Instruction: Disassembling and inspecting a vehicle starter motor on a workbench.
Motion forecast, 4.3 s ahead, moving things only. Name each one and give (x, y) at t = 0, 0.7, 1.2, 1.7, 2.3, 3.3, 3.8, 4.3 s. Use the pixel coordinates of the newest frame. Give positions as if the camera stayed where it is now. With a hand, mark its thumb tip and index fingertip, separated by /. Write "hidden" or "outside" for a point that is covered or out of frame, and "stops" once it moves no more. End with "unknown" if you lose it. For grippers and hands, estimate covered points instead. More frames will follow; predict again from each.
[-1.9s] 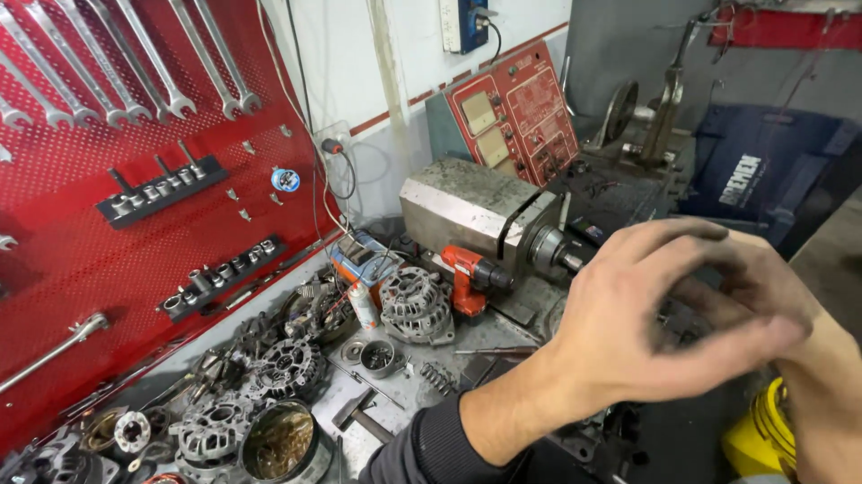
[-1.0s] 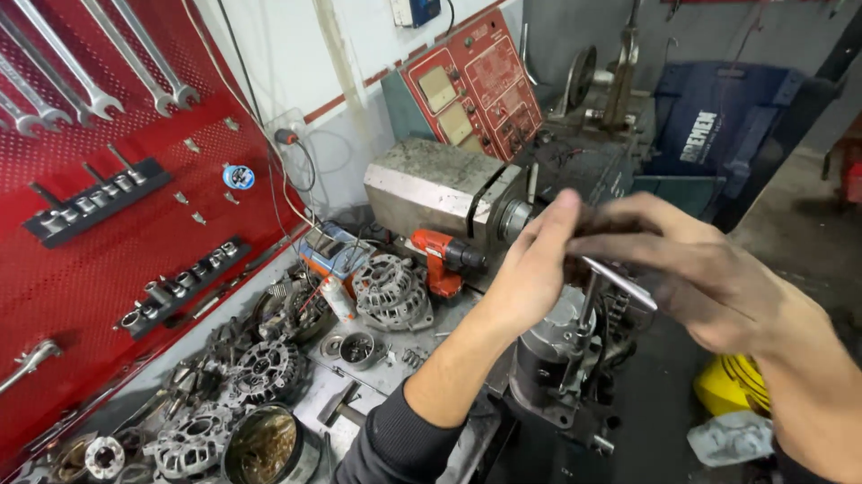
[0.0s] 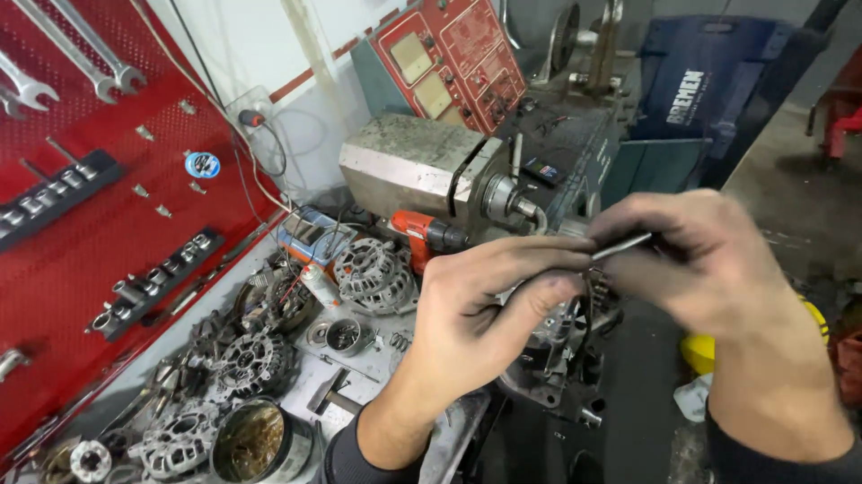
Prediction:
chrome T-handle socket wrench: (609, 250) (596, 241) (596, 266) (605, 250) (607, 263) (591, 279) (583, 247) hidden
left hand: (569, 287)/(569, 266) (569, 186)/(605, 181) (572, 252)/(582, 229) (593, 187)/(574, 167) (599, 185)/(611, 225) (581, 361)/(571, 319) (629, 382)/(620, 377) (684, 274)/(683, 235)
right hand: (602, 265)/(594, 242) (593, 261)/(646, 317) (606, 298)/(585, 216) (602, 263)/(634, 240) (587, 286)/(619, 236) (585, 297)/(603, 244) (572, 249)/(610, 234) (522, 255)/(538, 259)

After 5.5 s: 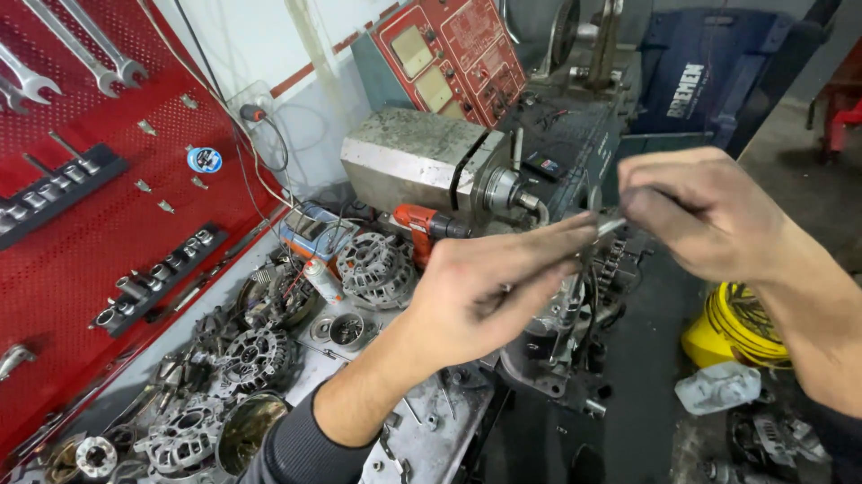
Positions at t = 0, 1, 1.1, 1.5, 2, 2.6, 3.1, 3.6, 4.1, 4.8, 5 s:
chrome T-handle socket wrench: (609, 227) (597, 239) (593, 238) (602, 242) (599, 244) (610, 211) (596, 237) (605, 244) (585, 244) (592, 231) (571, 224)
left hand: (563, 283)/(585, 240) (581, 193)/(613, 190) (582, 194)/(616, 192) (573, 213)/(583, 204) (580, 201)/(574, 196) (611, 177)/(592, 205) (611, 130)/(631, 183) (611, 165)/(624, 188) (688, 248)/(568, 178) (587, 139)/(581, 169) (582, 117)/(582, 163)
right hand: (628, 204)/(652, 227) (576, 285)/(626, 333) (583, 278)/(625, 336) (603, 309)/(592, 201) (561, 255)/(593, 228) (623, 204)/(614, 198) (581, 252)/(647, 298) (611, 239)/(621, 171) (587, 228)/(562, 199) (579, 265)/(652, 265) (554, 244)/(633, 284)

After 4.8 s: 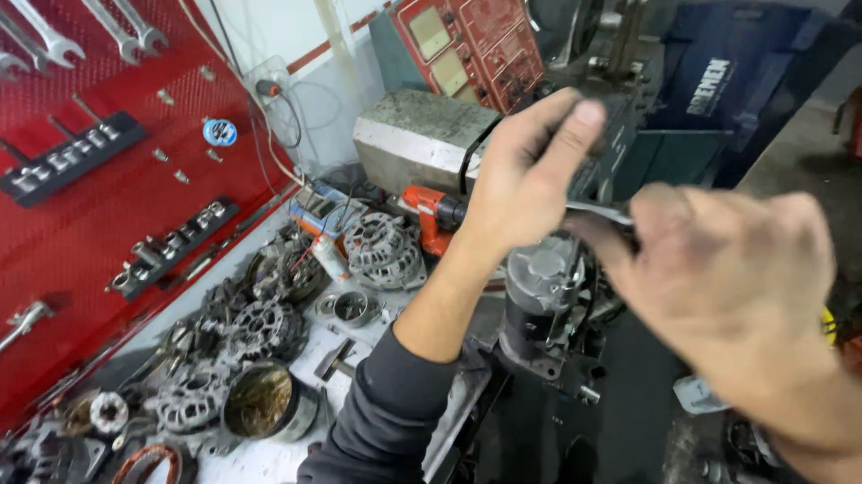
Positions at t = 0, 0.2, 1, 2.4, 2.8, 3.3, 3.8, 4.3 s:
chrome T-handle socket wrench: (595, 212) (575, 204) (606, 253) hidden (590, 216) (596, 221) (597, 232) (578, 209)
left hand: (595, 117)/(587, 149) (591, 97)/(589, 145) (715, 282)/(597, 142) (587, 272)/(600, 221) (550, 232)/(569, 197) (565, 197)/(592, 187) (573, 276)/(584, 262) (590, 289)/(591, 261)
right hand: (580, 246)/(654, 247) (557, 224)/(634, 264) (638, 244)/(587, 221) (570, 160)/(580, 192) (616, 181)/(633, 211) (583, 231)/(646, 231) (615, 276)/(585, 219) (540, 216)/(613, 208)

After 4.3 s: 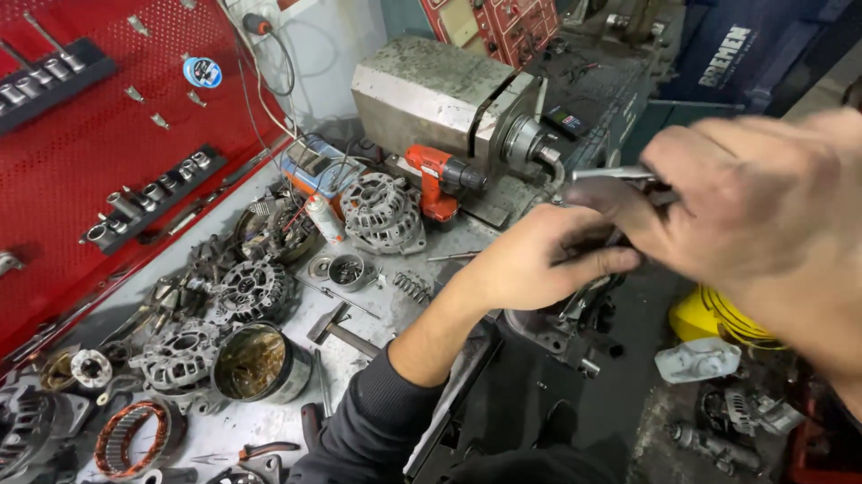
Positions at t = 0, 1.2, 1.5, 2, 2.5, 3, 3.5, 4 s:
chrome T-handle socket wrench: (633, 181) hidden hidden (691, 156) (678, 194) (664, 206) hidden hidden
left hand: (632, 272)/(635, 241) (742, 195)/(682, 145) (784, 139)/(741, 129) (731, 103)/(728, 115) (776, 48)/(722, 153) (597, 196)/(621, 209) (696, 296)/(730, 214) outside/(860, 188)
right hand: (592, 188)/(679, 184) (657, 222)/(644, 173) (719, 183)/(707, 167) (681, 193)/(735, 190) (659, 227)/(709, 247) (651, 252)/(642, 171) unknown

